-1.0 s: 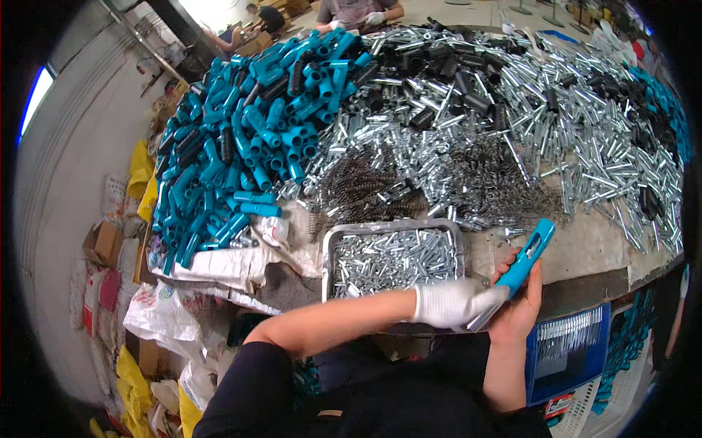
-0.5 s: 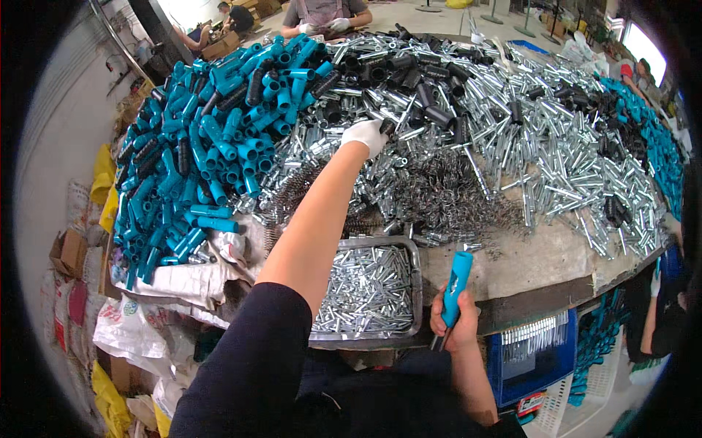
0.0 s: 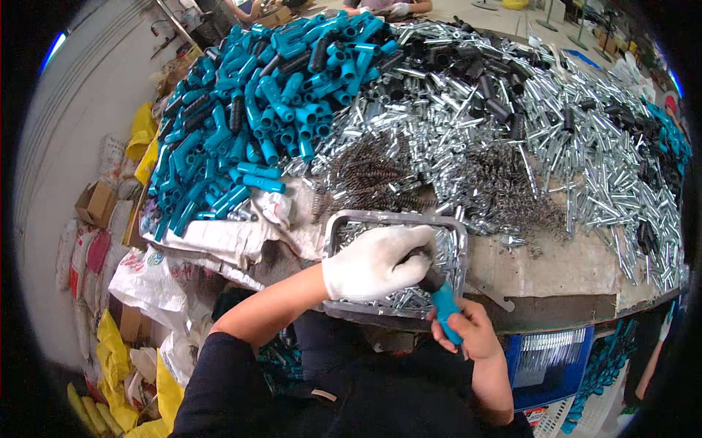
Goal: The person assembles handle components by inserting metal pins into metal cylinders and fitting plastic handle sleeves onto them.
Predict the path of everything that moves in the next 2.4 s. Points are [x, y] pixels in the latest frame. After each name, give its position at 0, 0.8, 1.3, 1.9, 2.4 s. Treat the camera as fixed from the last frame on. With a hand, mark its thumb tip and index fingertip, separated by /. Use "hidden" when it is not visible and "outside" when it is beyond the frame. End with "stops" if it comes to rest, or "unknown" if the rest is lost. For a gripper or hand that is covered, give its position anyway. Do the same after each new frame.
teal plastic handle with metal insert: [445, 308] [419, 293] [419, 297] stops
black grip sleeve: [429, 277] [416, 261] [415, 264] [412, 273] [412, 272]
small metal spring: hidden hidden [352, 130] [392, 248] hidden
left hand: [424, 262]/[428, 255] [379, 168]/[368, 164] [354, 139]/[346, 144] [397, 252]/[383, 247] [267, 148]/[265, 139]
right hand: [452, 315]/[433, 316] [420, 269]/[408, 269] [423, 269]/[406, 271] [412, 282]/[406, 280] [414, 279]/[409, 275]

